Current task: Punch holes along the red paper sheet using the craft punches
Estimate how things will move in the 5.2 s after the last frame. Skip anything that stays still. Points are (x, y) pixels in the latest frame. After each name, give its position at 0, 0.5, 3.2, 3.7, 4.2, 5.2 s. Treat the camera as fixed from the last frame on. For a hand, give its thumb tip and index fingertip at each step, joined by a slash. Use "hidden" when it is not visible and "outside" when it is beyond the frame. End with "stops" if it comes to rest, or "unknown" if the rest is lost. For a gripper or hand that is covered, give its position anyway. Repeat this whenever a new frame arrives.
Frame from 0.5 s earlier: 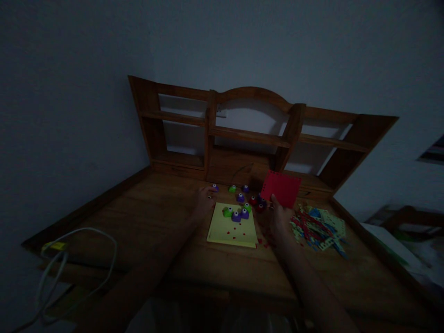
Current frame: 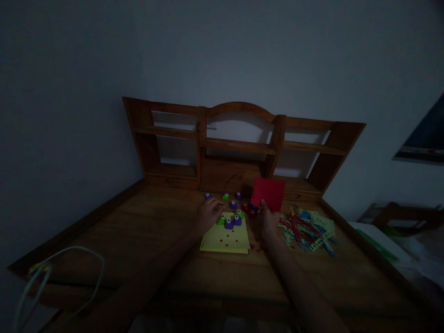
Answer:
red paper sheet: (270, 194) (272, 193) (255, 191) (246, 194) (244, 194) (243, 196)
purple craft punch: hidden hidden (209, 193) (217, 201) (221, 204) (223, 207)
left hand: (223, 207)/(225, 207) (248, 206)/(251, 202) (206, 194)/(213, 193) (217, 201)/(220, 197) (219, 205)/(223, 199) (225, 214)/(225, 207)

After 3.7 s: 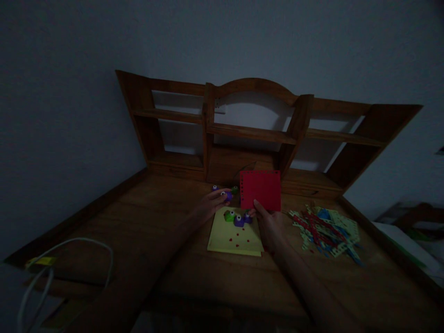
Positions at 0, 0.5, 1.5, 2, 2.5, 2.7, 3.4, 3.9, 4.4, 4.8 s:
red paper sheet: (261, 191) (259, 190) (257, 192) (258, 192) (260, 191) (260, 191) (260, 192) (254, 193) (253, 193) (251, 194)
purple craft punch: (226, 196) (231, 200) (233, 204) (232, 202) (226, 195) (226, 196) (232, 204) stops
left hand: (226, 197)/(230, 192) (229, 201)/(233, 194) (236, 211)/(236, 203) (235, 208)/(235, 200) (232, 201)/(230, 195) (231, 200)/(232, 196) (237, 214)/(237, 201) (237, 217)/(235, 205) stops
right hand: (257, 202)/(255, 208) (255, 203)/(252, 207) (254, 202)/(251, 209) (255, 202)/(252, 209) (257, 202)/(253, 209) (257, 202)/(253, 209) (257, 202)/(253, 208) (253, 203)/(251, 210) (253, 204)/(250, 211) (250, 205)/(248, 213)

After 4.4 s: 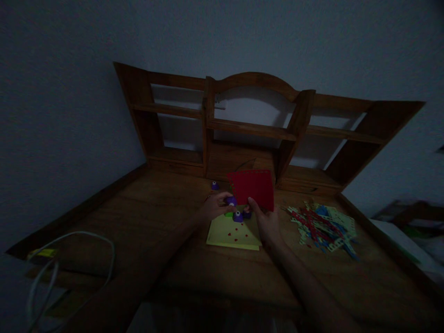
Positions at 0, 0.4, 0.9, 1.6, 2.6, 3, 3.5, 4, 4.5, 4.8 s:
left hand: (237, 210)/(235, 201) (237, 212)/(234, 203) (238, 212)/(236, 206) (237, 210)/(237, 205) (240, 213)/(237, 210) (241, 214)/(237, 211) (242, 216)/(241, 211) stops

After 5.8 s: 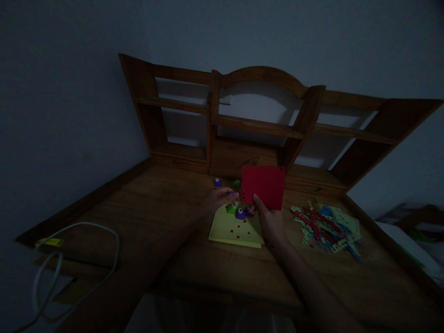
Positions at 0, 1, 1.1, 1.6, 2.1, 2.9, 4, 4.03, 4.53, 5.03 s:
red paper sheet: (262, 187) (257, 187) (259, 190) (243, 190) (257, 180) (245, 181) (244, 176) (244, 176) (248, 176) (248, 175)
purple craft punch: (231, 194) (215, 192) (215, 193) (215, 197) (223, 200) hidden hidden hidden hidden hidden
left hand: (237, 195)/(237, 199) (218, 184)/(218, 194) (219, 184)/(220, 195) (220, 181)/(221, 194) (227, 183)/(235, 198) (236, 194)/(228, 203) (232, 188)/(224, 204) (232, 188)/(224, 203) (230, 188)/(227, 195) (231, 189)/(231, 195)
right hand: (256, 196)/(254, 207) (254, 198)/(255, 203) (254, 199)/(256, 199) (252, 202)/(256, 191) (259, 195)/(261, 195) (243, 205)/(246, 208) (254, 199)/(254, 200) (255, 199)/(254, 200) (262, 196)/(260, 197) unknown

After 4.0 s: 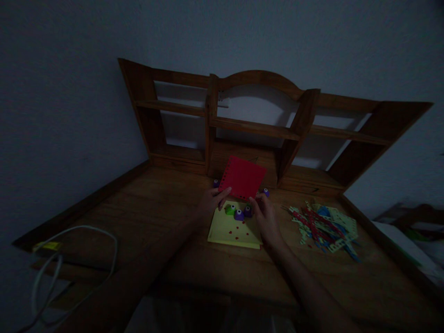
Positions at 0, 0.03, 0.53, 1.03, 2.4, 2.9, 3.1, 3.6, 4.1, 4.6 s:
red paper sheet: (242, 178) (242, 178) (246, 178) (247, 176) (248, 184) (244, 210) (245, 207) (252, 197) (255, 196) (250, 198)
purple craft punch: hidden hidden hidden hidden (222, 200) (218, 198) (217, 197) (213, 194) (215, 195) (222, 194)
left hand: (230, 189)/(222, 205) (230, 189)/(222, 205) (229, 189)/(226, 197) (229, 190)/(229, 196) (222, 187)/(224, 207) (231, 191)/(231, 200) (234, 195)/(232, 198) (217, 180)/(226, 188) (219, 183)/(224, 189) (224, 188)/(229, 187)

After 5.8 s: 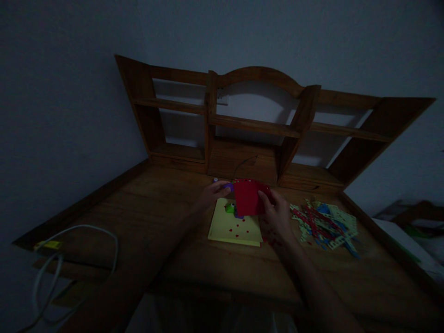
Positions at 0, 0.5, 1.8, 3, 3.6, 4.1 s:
purple craft punch: (229, 187) (228, 188) (228, 189) (227, 186) (216, 185) (220, 187)
left hand: (230, 190)/(232, 185) (231, 193)/(232, 186) (232, 194)/(231, 188) (230, 188)/(229, 185) (217, 178)/(222, 182) (228, 192)/(227, 187)

